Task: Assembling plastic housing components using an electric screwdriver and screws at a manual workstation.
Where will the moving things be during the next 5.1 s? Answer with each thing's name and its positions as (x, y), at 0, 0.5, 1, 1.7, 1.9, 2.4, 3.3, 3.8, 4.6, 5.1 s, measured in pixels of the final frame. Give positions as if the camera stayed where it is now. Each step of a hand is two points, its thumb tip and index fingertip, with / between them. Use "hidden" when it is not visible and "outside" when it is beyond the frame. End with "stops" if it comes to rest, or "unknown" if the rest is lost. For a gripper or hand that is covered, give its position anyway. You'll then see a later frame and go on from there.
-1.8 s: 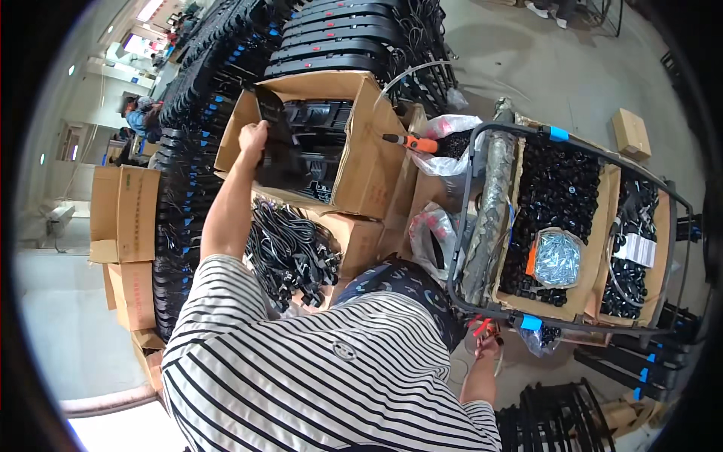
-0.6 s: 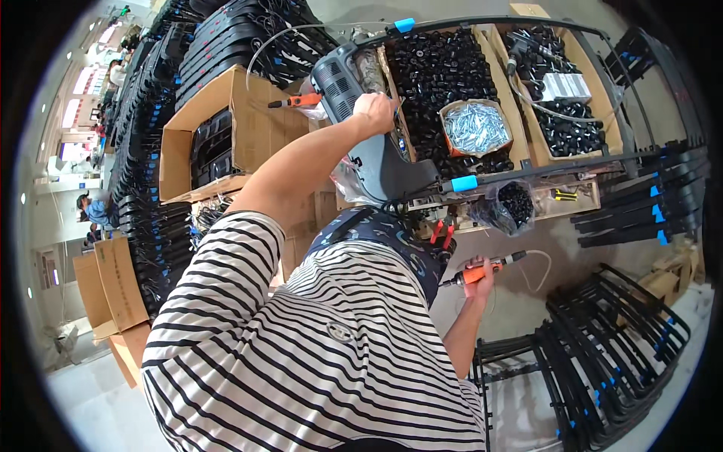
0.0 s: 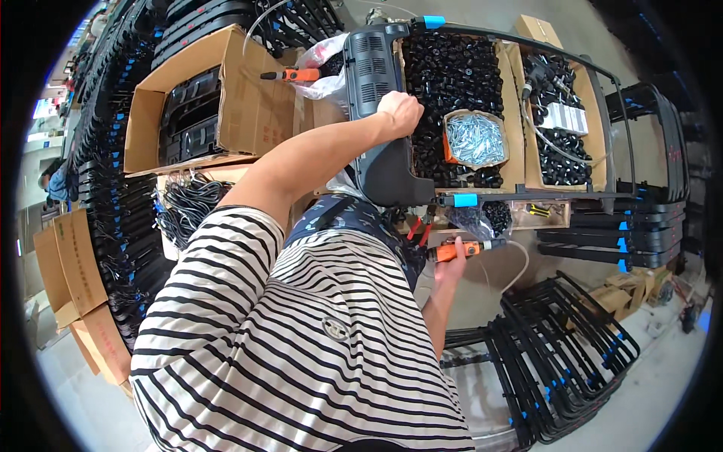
orange power screwdriver with hose: (459, 250) (462, 254) (477, 284) (484, 266) (520, 265) (531, 185) (431, 102) (451, 94) (419, 84) (409, 74)
handful of small black screws: hidden hidden hidden (343, 170) (323, 170) (317, 147) (326, 128) (352, 114) (360, 117) (360, 115)
left hand: (410, 118)/(407, 118) (337, 163)/(337, 163) (363, 189)/(364, 184) (347, 160)/(350, 166) (327, 158)/(327, 165) (320, 134)/(325, 140) (332, 111)/(344, 113) (351, 99)/(365, 105) (359, 106)/(370, 110) (361, 105)/(371, 109)
right hand: (457, 239)/(457, 236) (458, 243)/(458, 241) (483, 268)/(480, 270) (495, 251)/(490, 253) (539, 252)/(529, 251) (565, 171)/(546, 156) (467, 93)/(442, 68) (477, 85)/(459, 67) (431, 64)/(422, 64) (428, 51)/(414, 55)

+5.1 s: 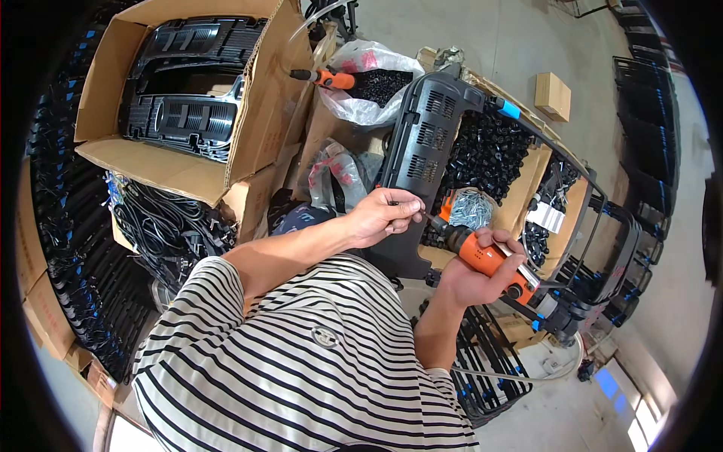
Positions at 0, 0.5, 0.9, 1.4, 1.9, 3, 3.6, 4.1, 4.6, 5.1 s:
orange power screwdriver with hose: (497, 263) (477, 238) (461, 207) (452, 203) (442, 197) (431, 196) (465, 323) (463, 357) (457, 365) (462, 347)
handful of small black screws: (409, 211) hidden hidden hidden hidden (346, 212) (369, 243) (382, 277) (385, 289) (384, 291)
left hand: (415, 203)/(422, 208) (399, 194)/(397, 211) (396, 201)/(371, 201) (395, 203)/(372, 203) (396, 206)/(373, 203) (352, 199)/(360, 196) (379, 231)/(389, 226) (396, 266)/(407, 264) (390, 286)/(399, 281) (389, 291)/(399, 287)
right hand: (525, 262)/(510, 241) (479, 219)/(474, 208) (456, 184)/(460, 178) (443, 179)/(450, 173) (423, 175)/(436, 166) (417, 178)/(423, 172) (478, 326)/(473, 297) (476, 363)/(473, 337) (469, 372)/(467, 347) (481, 345)/(469, 331)

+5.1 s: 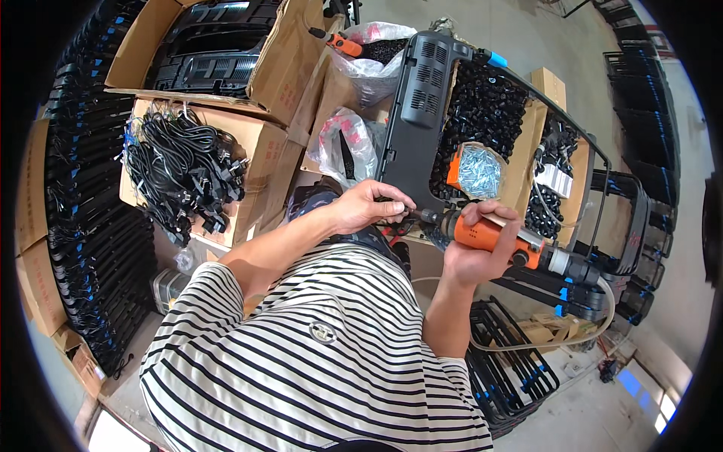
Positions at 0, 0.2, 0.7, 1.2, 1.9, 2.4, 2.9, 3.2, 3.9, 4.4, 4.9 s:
orange power screwdriver with hose: (497, 237) (490, 220) (443, 174) (427, 174) (495, 261) (501, 278) (484, 256) (473, 246) (491, 269) (495, 281) (471, 246)
handful of small black screws: (398, 208) (391, 202) (352, 200) (358, 200) (409, 220) (385, 213) (363, 207) (352, 204) (385, 220) (408, 228) (358, 216)
left hand: (404, 204)/(413, 204) (395, 195)/(403, 198) (359, 182)/(369, 190) (368, 180)/(377, 186) (416, 207)/(419, 217) (382, 191)/(360, 200) (384, 192)/(362, 196) (365, 191)/(363, 202) (393, 207)/(400, 218) (410, 215)/(415, 223) (370, 202)/(378, 210)
right hand: (519, 228)/(500, 213) (508, 206)/(491, 192) (433, 153)/(438, 147) (406, 158)/(414, 148) (512, 263)/(500, 241) (512, 268)/(510, 260) (483, 238)/(488, 235) (462, 224)/(472, 220) (499, 263)/(495, 246) (512, 285)/(502, 259) (467, 231)/(471, 220)

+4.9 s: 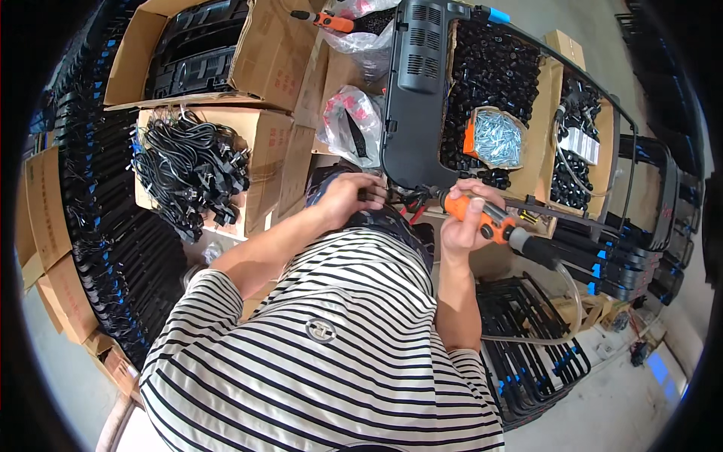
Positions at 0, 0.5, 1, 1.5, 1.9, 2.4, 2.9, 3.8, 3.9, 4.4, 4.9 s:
orange power screwdriver with hose: (483, 219) (454, 210) (451, 212) (464, 232) (465, 221) (433, 167) (415, 153) (484, 139) (499, 124) (531, 58) (547, 42)
handful of small black screws: (365, 194) (362, 200) (370, 201) (380, 203) (381, 198) (359, 185) (347, 182) (391, 130) (405, 113) (450, 46) (463, 29)
left hand: (376, 178)/(385, 186) (361, 182)/(372, 183) (375, 188)/(382, 195) (391, 185)/(397, 193) (388, 183)/(395, 190) (364, 165)/(376, 174) (352, 162)/(360, 169) (395, 119)/(401, 125) (406, 102)/(412, 109) (446, 37)/(452, 44) (458, 21)/(465, 29)
right hand: (477, 202)/(483, 189) (431, 191)/(442, 180) (434, 195)/(443, 183) (474, 231)/(464, 201) (487, 220)/(467, 192) (423, 147)/(425, 136) (388, 139)/(397, 132) (508, 138)/(487, 113) (526, 124)/(505, 101) (567, 68)/(541, 49) (573, 48)/(554, 36)

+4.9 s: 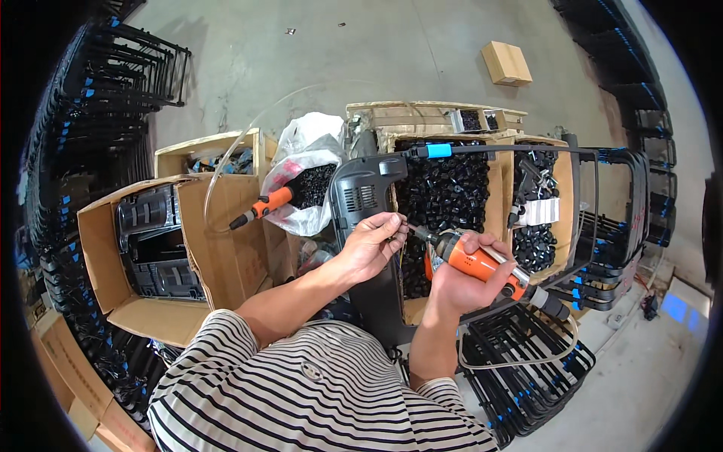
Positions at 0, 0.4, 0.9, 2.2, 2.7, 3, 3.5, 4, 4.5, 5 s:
orange power screwdriver with hose: (487, 264) (492, 255) (485, 237) (481, 236) (481, 208) (465, 165) (447, 143) (457, 188) (448, 209) (432, 176)
handful of small black screws: (401, 225) (406, 213) (405, 210) (404, 207) (406, 205) (370, 215) hidden hidden hidden hidden
left hand: (395, 217)/(403, 220) (399, 202)/(408, 207) (404, 198)/(411, 206) (407, 186)/(413, 195) (403, 181)/(416, 188) (371, 198)/(387, 197) (324, 199)/(336, 196) (355, 191)/(364, 196) (362, 193)/(371, 199) (354, 209)/(364, 204)
right hand: (515, 266)/(498, 244) (516, 255)/(501, 234) (505, 233)/(488, 213) (496, 228)/(491, 211) (493, 194)/(480, 181) (457, 141)/(458, 139) (429, 124)/(436, 123) (452, 162)/(450, 154) (463, 193)/(442, 179) (429, 151)/(423, 146)

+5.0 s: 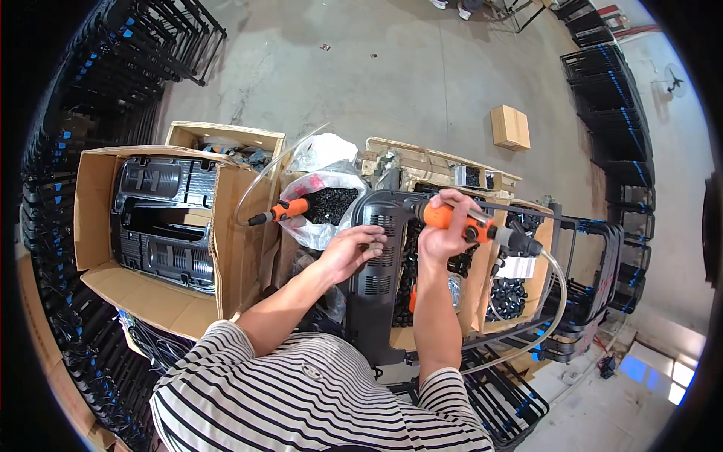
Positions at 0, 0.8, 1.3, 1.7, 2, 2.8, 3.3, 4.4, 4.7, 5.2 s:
orange power screwdriver with hose: (462, 223) (441, 192) (437, 188) (438, 259) (436, 260) (404, 241) (394, 232) (429, 428) (424, 432) (424, 433)
left hand: (376, 234)/(384, 232) (334, 238)/(337, 230) (344, 239)/(351, 236) (356, 244)/(364, 242) (359, 248)/(368, 247) (327, 247)/(336, 248) (309, 276)/(318, 275) (320, 296)/(316, 282) (320, 298)/(314, 286) (337, 316)/(340, 319)
right hand: (465, 203)/(459, 198) (424, 175)/(433, 174) (420, 175)/(427, 173) (441, 242)/(428, 234) (442, 243)/(427, 236) (388, 220)/(396, 215) (376, 211)/(381, 210) (430, 430)/(433, 413) (423, 433)/(427, 417) (422, 435)/(427, 415)

